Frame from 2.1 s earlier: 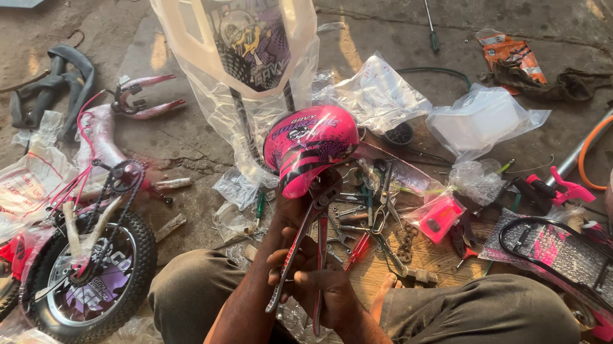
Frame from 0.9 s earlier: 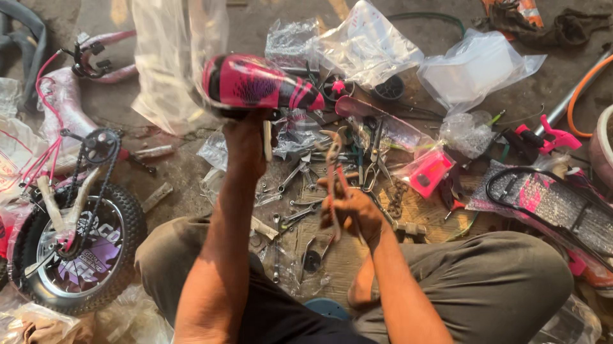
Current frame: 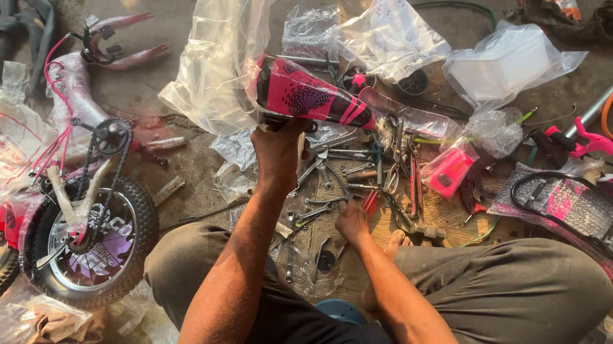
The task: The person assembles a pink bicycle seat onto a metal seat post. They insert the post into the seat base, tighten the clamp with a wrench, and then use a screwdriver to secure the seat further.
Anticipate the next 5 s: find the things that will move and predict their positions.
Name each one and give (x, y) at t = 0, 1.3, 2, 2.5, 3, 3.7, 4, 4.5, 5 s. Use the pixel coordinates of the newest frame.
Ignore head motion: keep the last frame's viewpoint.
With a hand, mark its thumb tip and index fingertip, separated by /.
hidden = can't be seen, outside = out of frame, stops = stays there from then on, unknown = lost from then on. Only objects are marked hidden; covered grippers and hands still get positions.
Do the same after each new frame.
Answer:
pink bicycle seat with post and wrapped backrest: (305, 96) (298, 90) (310, 100) (320, 103) (322, 105) (323, 106) (330, 111) (337, 107) (327, 100)
left hand: (307, 113)/(303, 113) (301, 116)/(304, 117) (310, 122)/(316, 126) (318, 126)/(322, 125) (319, 126)/(322, 125) (320, 130)/(325, 131) (325, 133)/(329, 137) (328, 130)/(332, 133) (324, 128)/(323, 118)
right hand: (344, 212)/(343, 207) (346, 184)/(346, 178) (336, 120)/(325, 126) (343, 129)/(333, 128) (338, 135)/(332, 130) (349, 131)/(332, 130) (345, 136)/(336, 138) (349, 133)/(337, 135) (354, 206)/(353, 202)

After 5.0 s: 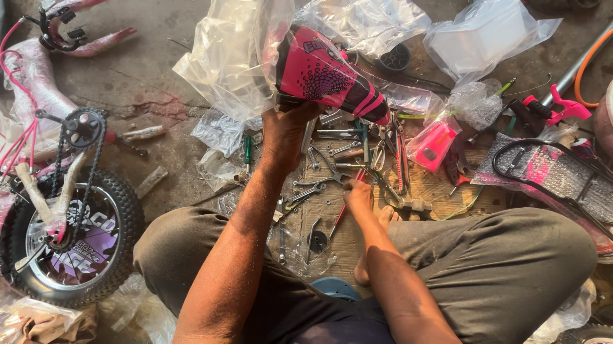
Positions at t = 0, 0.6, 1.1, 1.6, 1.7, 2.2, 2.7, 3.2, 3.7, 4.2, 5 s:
pink bicycle seat with post and wrapped backrest: (321, 76) (328, 77) (308, 72) (312, 73) (309, 72) (319, 80) (323, 83) (323, 84) (315, 81) (313, 82) (325, 87)
left hand: (319, 106)/(316, 96) (328, 114)/(325, 102) (311, 115)/(310, 104) (314, 113)/(311, 103) (313, 114)/(309, 99) (315, 124)/(306, 100) (320, 125)/(312, 106) (320, 124)/(321, 125) (318, 124)/(318, 117) (321, 122)/(322, 117) (327, 131)/(329, 119)
right hand: (346, 188)/(344, 184) (345, 200)/(339, 195) (327, 208)/(327, 204) (331, 112)/(335, 102) (327, 109)/(329, 97) (323, 112)/(320, 97) (326, 113)/(327, 105) (324, 111)/(330, 105) (326, 111)/(332, 113) (335, 130)/(342, 106) (329, 111)/(345, 105)

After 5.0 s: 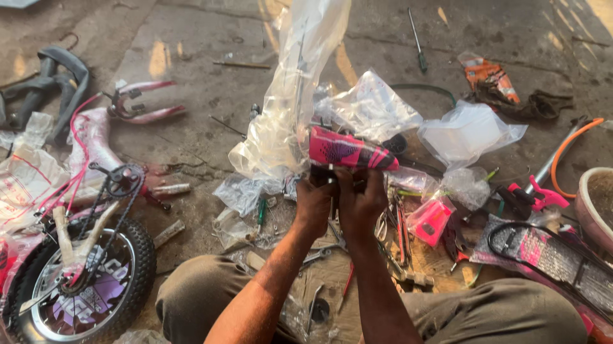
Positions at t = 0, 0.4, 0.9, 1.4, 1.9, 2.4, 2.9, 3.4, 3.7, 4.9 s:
left hand: (341, 187)/(342, 177) (340, 184)/(342, 177) (337, 184)/(339, 180) (337, 183)/(339, 182) (338, 185)/(338, 179) (340, 185)/(340, 177) (333, 183)/(332, 174) (334, 179)/(335, 173) (336, 176)/(334, 165) (331, 177)/(326, 172)
right hand: (344, 170)/(358, 167) (346, 171)/(358, 166) (341, 170)/(354, 173) (343, 172)/(355, 169) (342, 172)/(354, 171) (344, 171)/(352, 165) (343, 172)/(348, 161) (340, 163)/(345, 161) (346, 162)/(348, 161) (325, 177)/(329, 182)

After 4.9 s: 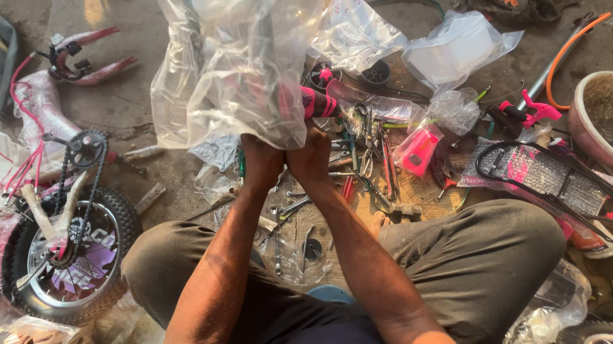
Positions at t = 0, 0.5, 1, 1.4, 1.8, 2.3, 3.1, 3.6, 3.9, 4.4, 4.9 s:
pink bicycle seat with post and wrapped backrest: (306, 103) (257, 93) (247, 95) (255, 95) (239, 102) (263, 108) (236, 100) (254, 105) (257, 106) (281, 122) (275, 121)
silver ratchet wrench: (277, 243) (277, 243) (277, 243) (265, 245) (278, 191) (323, 153) (323, 155) (324, 132) (319, 148) (274, 184) (312, 150)
left hand: (289, 128)/(284, 123) (264, 114)/(260, 118) (253, 113)/(251, 120) (264, 117)/(263, 124) (250, 124)/(251, 130) (266, 135)/(268, 136) (246, 119)/(245, 120) (261, 125)/(261, 131) (268, 128)/(268, 135) (281, 141)/(282, 147) (276, 142)/(283, 149)
right hand: (286, 129)/(292, 134) (333, 157)/(338, 155) (275, 235)/(273, 236) (267, 239)/(258, 239) (306, 190)/(301, 186) (321, 138)/(322, 147) (338, 155)/(331, 144) (335, 140)/(325, 145) (327, 140)/(321, 144) (304, 173)/(301, 186) (321, 147)/(321, 148)

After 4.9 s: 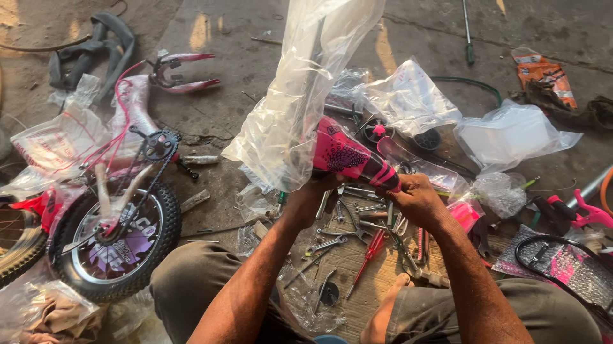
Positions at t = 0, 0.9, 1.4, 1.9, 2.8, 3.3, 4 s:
pink bicycle seat with post and wrapped backrest: (345, 156) (344, 156) (354, 159) (336, 153) (340, 158) (342, 152) (358, 166)
silver ratchet wrench: (383, 194) (368, 186) (378, 189) (356, 196) (364, 192) (360, 187) (336, 238)
left hand: (341, 175)/(344, 182) (338, 175)/(336, 184) (344, 178)/(341, 168) (332, 172)/(332, 178) (335, 179)/(333, 187) (333, 174)/(333, 178) (344, 177)/(337, 182)
right hand: (379, 189)/(376, 190) (372, 182)/(371, 193) (382, 185)/(380, 190) (363, 202)/(353, 219) (367, 187)/(363, 182) (359, 193)/(354, 203) (351, 200)/(342, 211)

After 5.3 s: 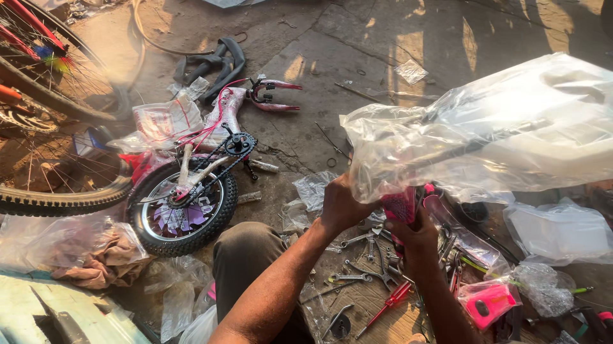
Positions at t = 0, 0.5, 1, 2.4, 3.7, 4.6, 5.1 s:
pink bicycle seat with post and wrapped backrest: (402, 203) (376, 185) (366, 178) (356, 179) (359, 184) (354, 185) (346, 187)
silver ratchet wrench: hidden (404, 201) (377, 203) (367, 203) (388, 194) (372, 203) (374, 200)
left hand: (384, 195)/(370, 178) (363, 181)/(365, 174) (362, 183)/(368, 169) (358, 187)/(367, 165) (358, 188)/(365, 164) (352, 183)/(363, 158) (349, 178)/(362, 163)
right hand: (391, 225)/(397, 208) (366, 214)/(395, 181) (347, 224)/(402, 191) (345, 210)/(403, 182) (343, 215)/(405, 183) (345, 226)/(396, 189) (373, 208)/(390, 188)

